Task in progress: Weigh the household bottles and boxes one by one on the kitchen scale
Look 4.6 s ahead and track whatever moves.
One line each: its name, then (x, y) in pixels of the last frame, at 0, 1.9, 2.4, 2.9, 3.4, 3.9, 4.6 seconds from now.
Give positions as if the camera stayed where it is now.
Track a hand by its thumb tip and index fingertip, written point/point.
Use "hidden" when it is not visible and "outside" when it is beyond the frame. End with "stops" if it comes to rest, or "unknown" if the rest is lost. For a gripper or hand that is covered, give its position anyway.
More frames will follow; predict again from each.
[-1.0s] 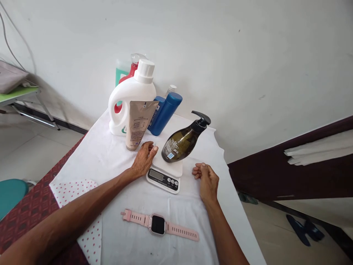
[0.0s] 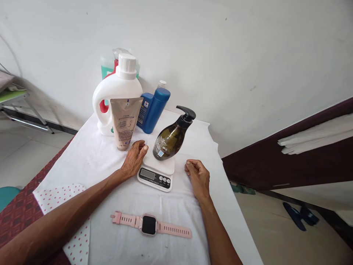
dark green pump bottle: (172, 138) (190, 104) (186, 102) stops
clear bottle with white cap: (162, 85) (162, 85) (162, 85) (172, 94) (187, 120) (173, 138) (198, 104)
right hand: (188, 162)/(187, 164) (179, 110)/(191, 107) (160, 92)/(167, 89) (164, 94)/(166, 94) (185, 113)/(193, 110) (168, 134)/(174, 127) (186, 158)/(184, 163)

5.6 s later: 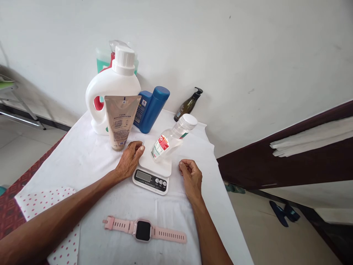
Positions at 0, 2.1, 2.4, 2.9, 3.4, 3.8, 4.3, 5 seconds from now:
blue plastic oil bottle: (151, 110) (151, 110) (150, 110) (162, 116) (179, 138) (178, 141) (183, 138) (183, 138)
right hand: (180, 162)/(180, 163) (194, 115)/(205, 113) (149, 106)/(157, 102) (159, 107)/(169, 103) (180, 131)/(188, 125) (179, 140)/(184, 130) (196, 163)/(184, 160) (193, 161)/(181, 160)

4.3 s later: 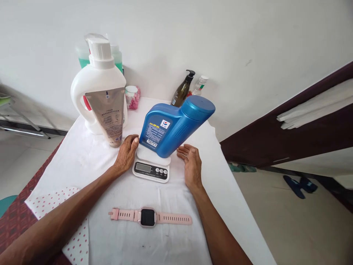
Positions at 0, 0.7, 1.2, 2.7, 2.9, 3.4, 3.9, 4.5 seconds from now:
blue plastic oil bottle: (173, 127) (173, 127) (173, 127) (173, 127) (173, 127) (171, 122) (226, 106) (212, 99)
right hand: (192, 148)/(183, 147) (190, 147)/(179, 148) (190, 146)/(179, 148) (190, 148)/(181, 149) (181, 151)/(185, 136) (164, 130)/(171, 122) (218, 106)/(233, 107) (203, 99)/(216, 99)

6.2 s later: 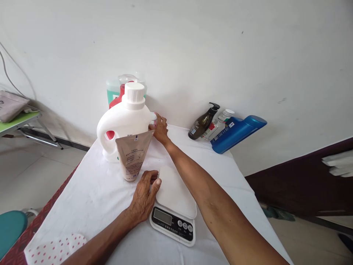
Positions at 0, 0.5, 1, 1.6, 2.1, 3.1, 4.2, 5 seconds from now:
pack of wet wipes: (153, 121) (161, 128) (160, 127) (186, 164) (184, 184) (184, 184) (187, 178) (182, 133)
left hand: (159, 178)/(161, 176) (158, 178)/(161, 176) (159, 178)/(161, 176) (156, 178)/(159, 176) (155, 177)/(159, 175) (153, 176)/(161, 174) (152, 186)/(158, 173) (154, 185)/(157, 173)
right hand: (148, 125)/(155, 114) (169, 126)/(174, 118) (157, 134)/(164, 126) (190, 176)/(199, 166) (232, 203)/(219, 185) (208, 203)/(205, 207) (195, 187)/(199, 178) (180, 146)/(182, 142)

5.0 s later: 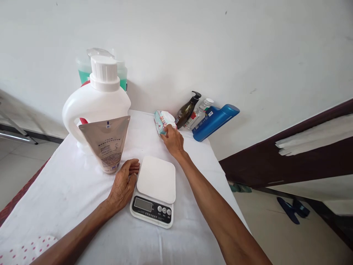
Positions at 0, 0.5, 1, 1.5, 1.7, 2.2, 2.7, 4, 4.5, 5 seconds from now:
beige squeeze tube: (107, 144) (107, 144) (108, 144) (181, 135) (177, 152) (186, 148) (186, 148) (216, 127) (201, 120) (191, 115)
right hand: (163, 135)/(164, 131) (149, 131)/(154, 127) (98, 145)/(108, 142) (170, 142)/(178, 140) (173, 156)/(179, 153) (212, 178)/(190, 170) (184, 179)/(181, 180) (182, 141)/(185, 144) unknown

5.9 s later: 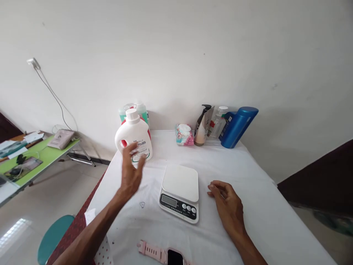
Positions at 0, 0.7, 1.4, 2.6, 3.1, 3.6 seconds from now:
white laundry detergent jug: (133, 138) (133, 138) (133, 138) (136, 136) (134, 144) (173, 146)
left hand: (143, 153)/(137, 145) (138, 212)/(135, 193) outside (128, 128)/(123, 138) (129, 140)/(120, 150) (175, 141)/(152, 153)

